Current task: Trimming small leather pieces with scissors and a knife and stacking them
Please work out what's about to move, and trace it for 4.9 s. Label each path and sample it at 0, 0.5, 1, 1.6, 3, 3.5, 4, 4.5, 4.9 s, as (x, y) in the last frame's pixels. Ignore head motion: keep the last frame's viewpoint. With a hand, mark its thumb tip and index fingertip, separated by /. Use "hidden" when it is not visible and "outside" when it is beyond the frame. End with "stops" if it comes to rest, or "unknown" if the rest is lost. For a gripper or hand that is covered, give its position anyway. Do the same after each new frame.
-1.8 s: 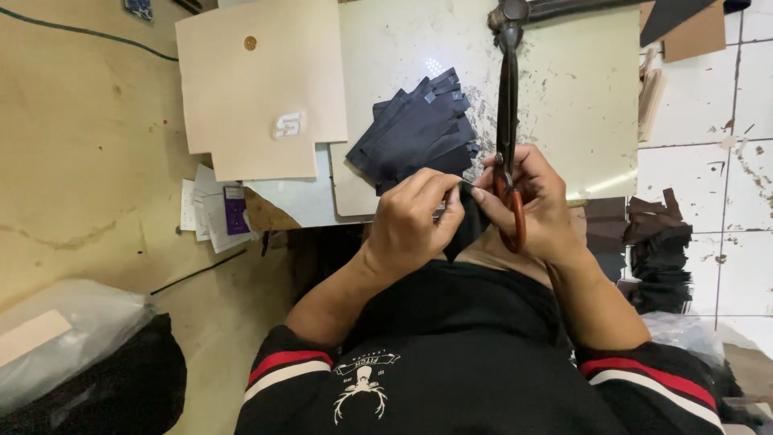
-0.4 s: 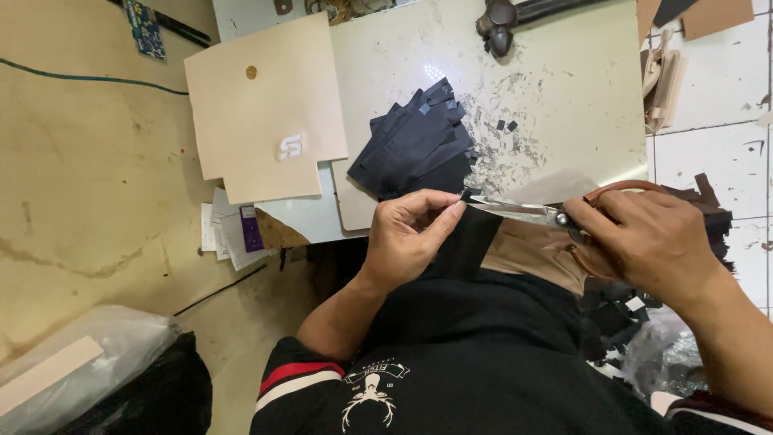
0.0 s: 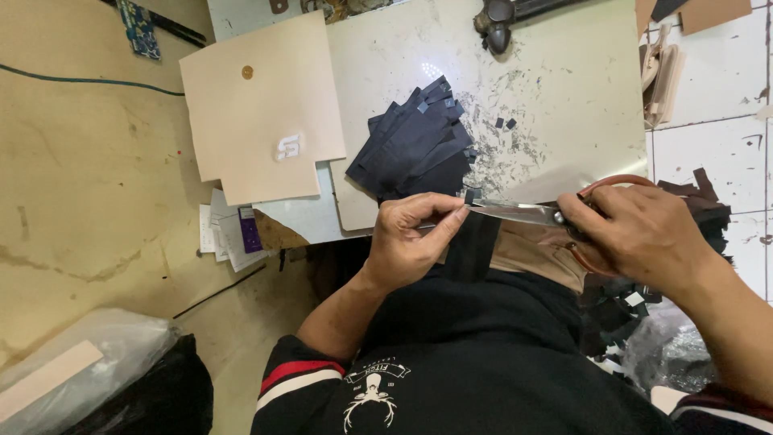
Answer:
large scissors with red-brown handles: (560, 217) (559, 212) (573, 211) (512, 198) (542, 212) (573, 196) (534, 201) (511, 172) (511, 182)
small black leather piece: (472, 242) (465, 241) (472, 233) (475, 233) (503, 201) (519, 117) stops
small black leather piece: (399, 146) (399, 146) (399, 146) (399, 146) (399, 146) (399, 146) (413, 108) (448, 214) (459, 208)
left hand: (465, 212)/(465, 207) (462, 211)/(460, 207) (461, 200)/(461, 202) (472, 200)/(476, 185) (498, 168)/(513, 141) (503, 87)/(493, 58) (417, 116)/(399, 106) (455, 182)/(453, 180) (464, 188)/(468, 180)
right hand: (563, 231)/(563, 201) (561, 231)/(564, 201) (552, 246)/(555, 196) (487, 187)/(496, 186) (534, 220)/(530, 228) (538, 200)/(540, 208) (511, 208)/(514, 203) (471, 183)/(485, 169) (475, 188)/(488, 180)

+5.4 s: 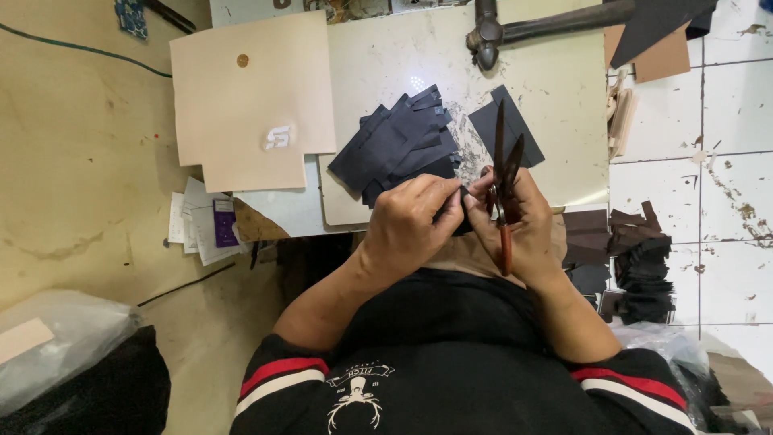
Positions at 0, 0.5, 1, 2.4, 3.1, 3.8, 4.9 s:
large scissors with red-brown handles: (502, 193) (514, 190) (546, 230) (541, 230) (515, 203) (495, 250) (535, 232)
small black leather piece: (459, 215) (463, 215) (457, 240) (461, 241) (472, 219) (463, 235) (490, 165)
left hand: (457, 190)/(461, 184) (458, 202)/(467, 193) (460, 206)/(460, 202) (467, 209)/(467, 209) (465, 203)/(466, 164) (463, 199)/(474, 171) (480, 124)/(485, 110)
right hand: (468, 195)/(481, 185) (478, 202)/(488, 184) (554, 230)/(549, 216) (552, 249)/(545, 218) (482, 195)/(495, 183) (474, 252)/(477, 255) (508, 237)/(505, 239)

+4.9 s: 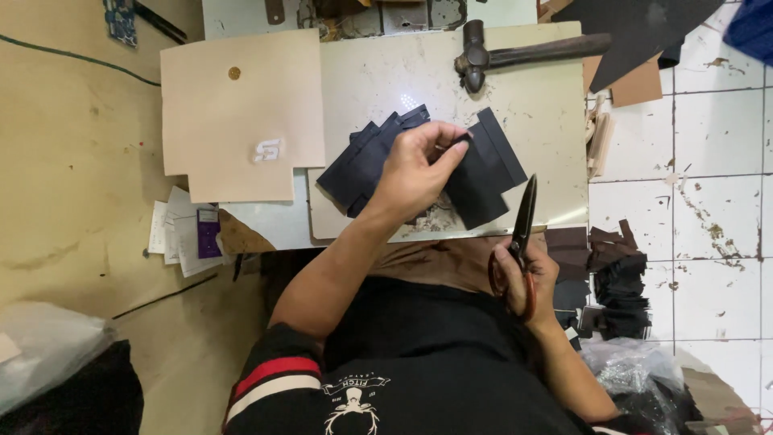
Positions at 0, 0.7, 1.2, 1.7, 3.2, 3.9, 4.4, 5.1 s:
large scissors with red-brown handles: (517, 249) (489, 242) (493, 232) (500, 237) (473, 221) (475, 253) (478, 260) (493, 235)
small black leather piece: (475, 184) (486, 159) stops
small black leather piece: (361, 162) (370, 143) (411, 214) (421, 240) (442, 238) (445, 252) (444, 251) (450, 232)
left hand: (465, 144)/(471, 131) (366, 145)/(355, 132) (410, 191)/(412, 184) (420, 205)/(420, 202) (435, 223)/(441, 202) (440, 212)/(450, 182) (440, 213)/(451, 191) (438, 201)/(444, 187)
right hand: (492, 254)/(488, 255) (467, 245)/(468, 245) (489, 239)/(491, 214) (512, 235)/(505, 220) (442, 214)/(453, 205) (455, 271)/(452, 263) (458, 261)/(457, 262) (474, 243)/(475, 238)

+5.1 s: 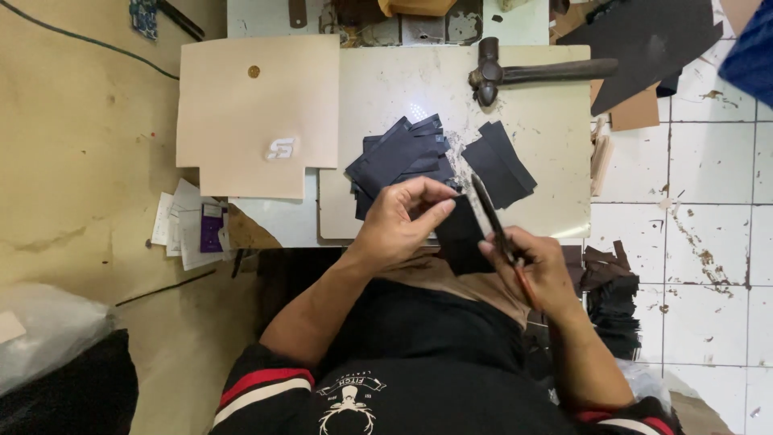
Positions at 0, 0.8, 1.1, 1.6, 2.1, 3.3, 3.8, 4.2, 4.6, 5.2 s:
large scissors with red-brown handles: (504, 242) (513, 221) (522, 229) (523, 230) (519, 227) (511, 227) (477, 272) (477, 274) (497, 263) (530, 173)
small black leather piece: (461, 237) (501, 168) (501, 168) (501, 168) (501, 168) (501, 168) (501, 168) (501, 168) (501, 168) hidden
small black leather piece: (388, 157) (428, 207) (440, 232) (445, 236) (439, 240) (450, 264) (447, 265) (449, 264) (449, 254) (495, 171)
small black leather piece: hidden (403, 157) (403, 157) (403, 157) (403, 157) (403, 157) (403, 157) (403, 157) (403, 157) (419, 144)
left hand: (453, 205)/(459, 192) (421, 181)/(420, 178) (435, 205)/(438, 194) (443, 204)/(444, 199) (442, 207)/(446, 201) (446, 230)/(458, 215) (443, 231)/(460, 207) (443, 231)/(460, 209) (441, 225)/(458, 203) (411, 140)/(408, 129)
right hand: (484, 248)/(486, 244) (501, 231)/(507, 202) (513, 238)/(525, 214) (513, 233)/(530, 217) (513, 238)/(520, 214) (477, 219)/(490, 213) (463, 279)/(464, 278) (461, 275)/(460, 277) (476, 265)/(468, 266) (518, 183)/(531, 183)

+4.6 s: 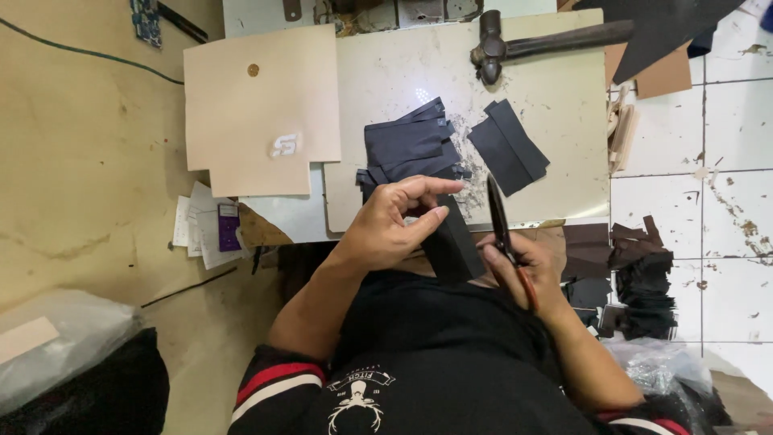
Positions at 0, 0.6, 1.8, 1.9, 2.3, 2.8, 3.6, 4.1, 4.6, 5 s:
large scissors with red-brown handles: (506, 248) (538, 151) (508, 204) (507, 205) (539, 240) (540, 232) (535, 226) (539, 225) (488, 212) (495, 219)
small black leather piece: (453, 242) (500, 152) stops
small black leather piece: (405, 143) (419, 132) (448, 248) (448, 245) (449, 239) (455, 245) (449, 240) (457, 235) (455, 223) (449, 248)
left hand: (443, 212)/(459, 188) (412, 127)/(408, 117) (453, 218)/(455, 218) (455, 216)/(459, 213) (450, 210)/(449, 199) (452, 209)/(455, 204) (452, 211)/(455, 210) (451, 205)/(453, 199) (446, 219)/(452, 208) (452, 220)/(459, 206)
right hand: (484, 251)/(476, 252) (525, 163)/(539, 162) (475, 207)/(474, 209) (477, 203)/(477, 203) (523, 245)/(539, 225) (541, 236)/(545, 210) (539, 242)/(535, 213) (495, 224)/(507, 204) (470, 205)/(474, 202) (467, 210)/(479, 205)

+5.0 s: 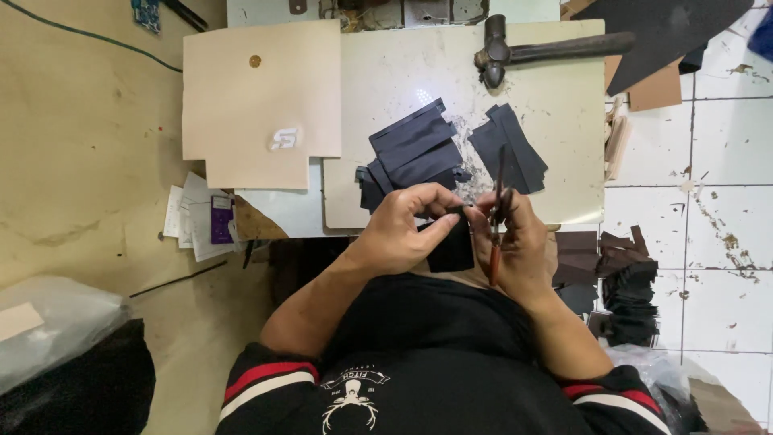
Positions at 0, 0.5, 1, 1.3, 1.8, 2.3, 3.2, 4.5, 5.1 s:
large scissors with red-brown handles: (498, 217) (486, 264) (481, 263) (477, 263) (527, 205) (546, 165) (532, 224) (528, 218) (478, 200)
small black leather piece: (451, 244) (456, 250) (449, 251) (447, 247) (489, 199) (503, 159) (511, 156) stops
small black leather piece: (412, 135) (412, 135) (412, 135) (412, 135) (412, 135) (431, 112) (444, 230) (444, 239) (458, 221)
left hand: (455, 217)/(462, 202) (449, 216)/(464, 191) (444, 216)/(459, 193) (443, 216)/(455, 194) (459, 151)/(460, 142) (429, 119)/(420, 111) (444, 196)/(445, 190) (445, 200)/(443, 208) (452, 215)/(457, 201)
right hand: (470, 207)/(482, 202) (472, 269)/(473, 271) (466, 267)/(466, 267) (468, 265)/(462, 267) (504, 213)/(509, 209) (525, 161)/(532, 157) (538, 226)/(541, 202) (564, 208)/(549, 200) (457, 200)/(469, 190)

